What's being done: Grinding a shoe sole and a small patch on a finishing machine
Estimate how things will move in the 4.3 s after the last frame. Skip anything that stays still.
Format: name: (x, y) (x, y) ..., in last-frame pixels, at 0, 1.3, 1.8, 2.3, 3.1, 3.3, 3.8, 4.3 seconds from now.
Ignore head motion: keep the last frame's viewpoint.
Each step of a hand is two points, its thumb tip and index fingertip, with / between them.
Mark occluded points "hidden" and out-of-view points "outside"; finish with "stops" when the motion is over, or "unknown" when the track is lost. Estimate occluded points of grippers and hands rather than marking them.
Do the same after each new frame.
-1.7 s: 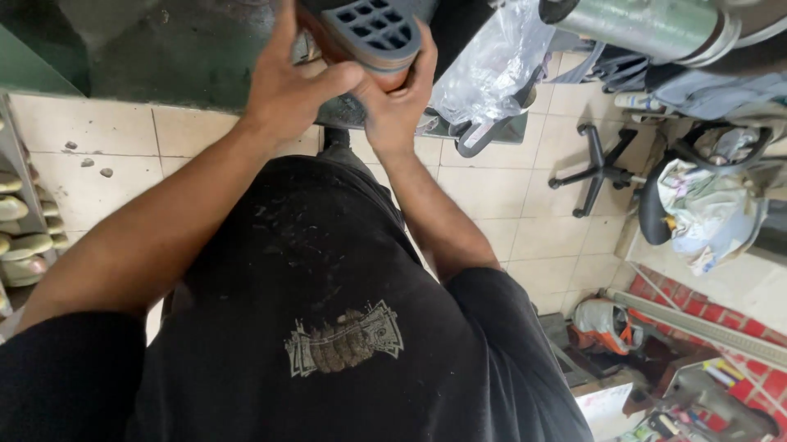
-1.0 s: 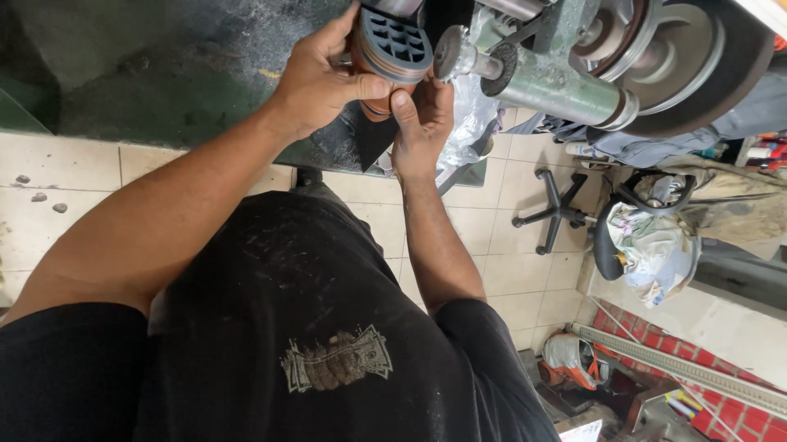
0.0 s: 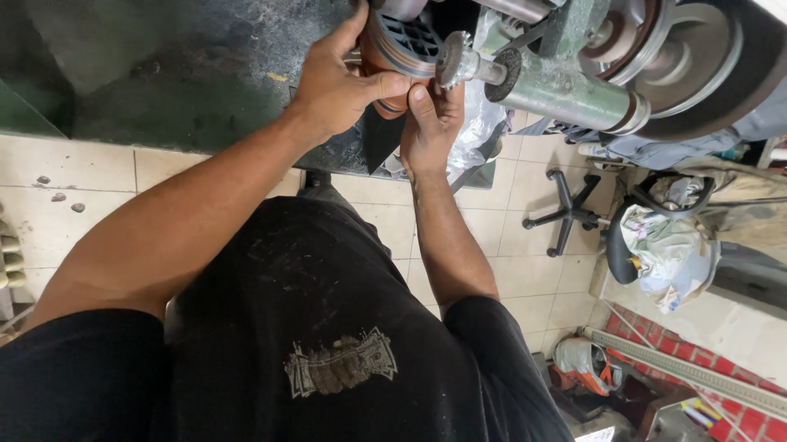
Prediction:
brown leather shoe with dark sole: (400, 52) (393, 46) (382, 41) (359, 31) (386, 45) (393, 52) (358, 33) (349, 31)
left hand: (405, 81)/(367, 2) (399, 72)/outside (392, 62)/outside (363, 46)/(351, 8) (394, 65)/outside (400, 73)/outside (362, 46)/(347, 2) (353, 41)/(337, 6)
right hand: (417, 88)/(440, 51) (410, 81)/(427, 46) (402, 70)/(416, 43) (379, 56)/(394, 30) (403, 71)/(419, 42) (410, 79)/(424, 45) (378, 55)/(393, 32) (369, 50)/(378, 32)

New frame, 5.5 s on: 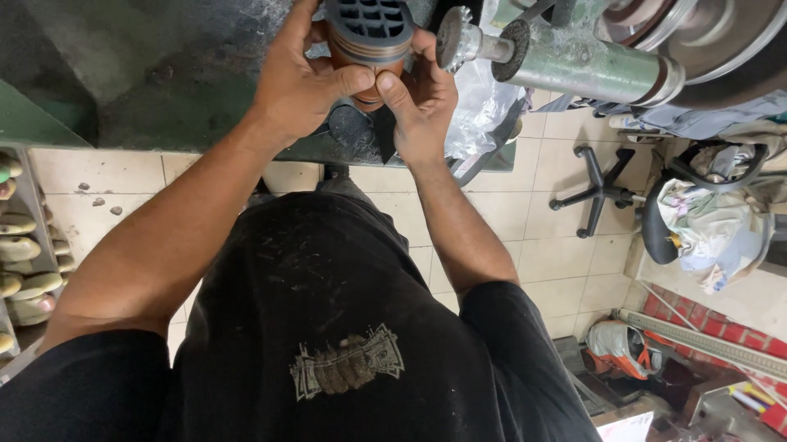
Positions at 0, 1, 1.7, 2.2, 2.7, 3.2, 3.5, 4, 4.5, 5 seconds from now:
brown leather shoe with dark sole: (369, 43) (363, 27) (363, 23) (334, 33) (331, 27) (327, 19) (327, 14) (348, 14) (371, 19) (344, 86)
left hand: (363, 80)/outside (361, 45)/outside (370, 40)/outside (331, 69)/outside (332, 53)/outside (330, 35)/outside (331, 27)/outside (351, 27)/outside (376, 34)/outside (357, 134)/(310, 56)
right hand: (385, 78)/(409, 35) (388, 43)/(392, 16) (390, 41)/(397, 15) (353, 76)/(374, 35) (351, 68)/(374, 25) (350, 51)/(371, 11) (353, 42)/(369, 6) (369, 42)/(379, 15) (393, 51)/(404, 23) (363, 139)/(381, 93)

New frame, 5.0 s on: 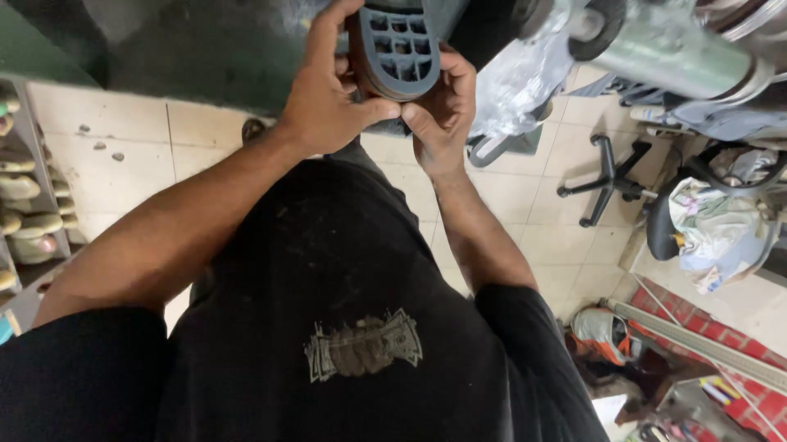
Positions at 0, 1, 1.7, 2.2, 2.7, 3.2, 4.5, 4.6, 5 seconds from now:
brown leather shoe with dark sole: (393, 49) (389, 224) (510, 335) outside outside outside (661, 166) (668, 153) (669, 148)
left hand: (399, 104)/(361, 9) (320, 191)/(339, 148) (443, 352)/(481, 304) (373, 413)/(409, 388) (364, 399)/(390, 377) outside (625, 215)/(648, 144) (645, 203)/(657, 131) (657, 203)/(658, 131)
right hand: (408, 111)/(434, 61) (445, 304)/(485, 253) (517, 348)/(512, 353) outside outside outside (714, 160)/(709, 137) (713, 142)/(704, 125) (709, 123)/(703, 108)

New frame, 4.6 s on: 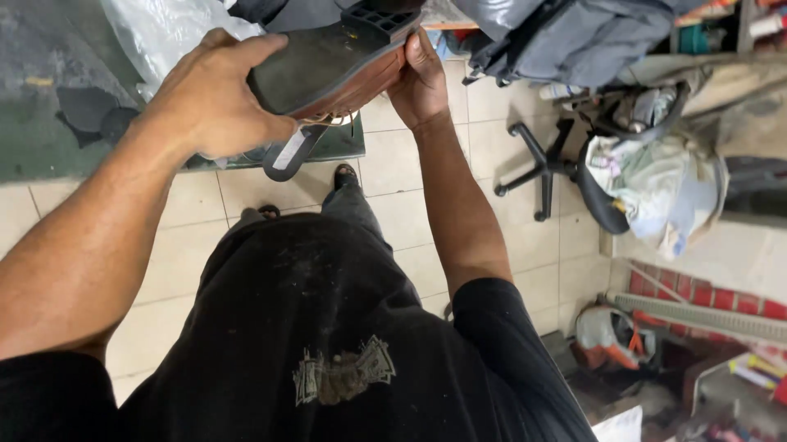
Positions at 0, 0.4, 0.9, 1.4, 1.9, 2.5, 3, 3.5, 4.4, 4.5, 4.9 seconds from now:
brown leather shoe with dark sole: (334, 64) (354, 62) (398, 30) (372, 85) (369, 156) (476, 156) (379, 163) (372, 157) (415, 18) (420, 16) (388, 37)
left hand: (289, 128)/(276, 34) (330, 127)/(303, 39) (376, 93)/(351, 4) (340, 176)/(325, 75) (367, 254)/(323, 203) (372, 315)/(343, 258) (301, 317)/(268, 302) (391, 249)/(335, 184) (431, 88)/outside (443, 92)/outside (416, 109)/(348, 18)
right hand: (412, 40)/(396, 25) (416, 24)/(403, 11) (456, 1)/outside (444, 49)/(434, 4) (407, 118)/(376, 95) (469, 195)/(491, 187) (394, 170)/(400, 163) (393, 191)/(378, 159) outside outside outside

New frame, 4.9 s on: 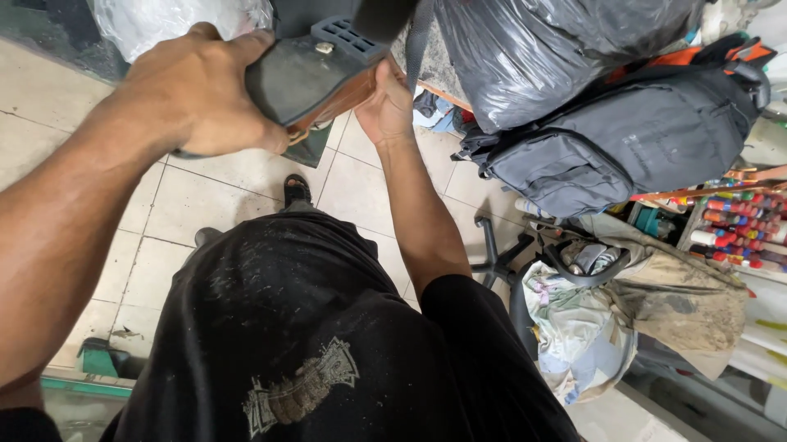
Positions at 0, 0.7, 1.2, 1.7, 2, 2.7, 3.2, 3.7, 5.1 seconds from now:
brown leather shoe with dark sole: (317, 74) (304, 83) (298, 83) outside outside outside outside outside hidden
left hand: (288, 148)/(270, 32) (263, 161)/(256, 43) (249, 165)/(243, 38) outside outside outside outside outside outside
right hand: (379, 64)/(368, 44) (369, 70)/(358, 44) (367, 73)/(352, 52) outside outside outside outside outside outside

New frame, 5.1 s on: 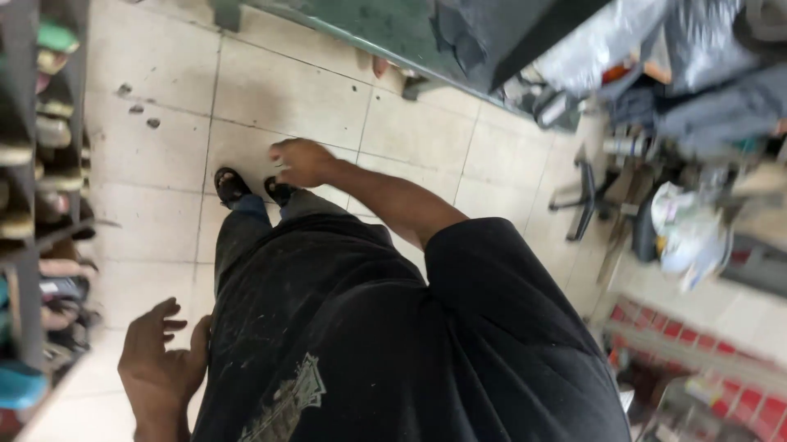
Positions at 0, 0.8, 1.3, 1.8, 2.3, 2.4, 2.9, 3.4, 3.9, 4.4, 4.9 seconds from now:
black rubber heel patch: (455, 27) (468, 17) outside outside outside outside outside outside outside outside outside
left hand: (203, 315)/(175, 303) (255, 156)/(242, 116) (349, 3)/outside outside outside outside outside outside outside outside outside
right hand: (277, 179)/(271, 158) (454, 63)/(472, 53) outside outside outside outside outside outside outside outside outside

